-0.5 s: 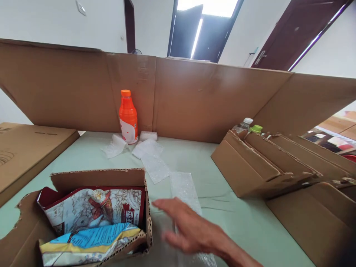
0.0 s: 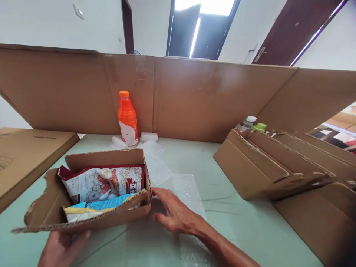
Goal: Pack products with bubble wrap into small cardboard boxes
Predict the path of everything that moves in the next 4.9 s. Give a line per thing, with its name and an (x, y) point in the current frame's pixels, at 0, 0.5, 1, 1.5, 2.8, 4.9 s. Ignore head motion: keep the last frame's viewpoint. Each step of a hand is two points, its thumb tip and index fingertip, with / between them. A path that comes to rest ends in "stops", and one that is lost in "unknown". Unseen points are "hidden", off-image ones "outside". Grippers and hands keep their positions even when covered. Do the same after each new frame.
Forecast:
small cardboard box with snack bags: (93, 194) (97, 186) (95, 191) (93, 200) stops
bubble wrap strip: (192, 210) (192, 210) (192, 210) (192, 210) (178, 263) outside
bubble wrap strip: (156, 165) (155, 160) (159, 157) (166, 152) (177, 133) (198, 197)
left hand: (90, 219)/(80, 206) (86, 219)/(73, 212) (84, 220)/(69, 205) outside outside outside
right hand: (156, 214)/(148, 187) (158, 159)/(154, 155) (167, 135)/(163, 137) (184, 122)/(184, 125) (197, 85)/(197, 88) (213, 266)/outside

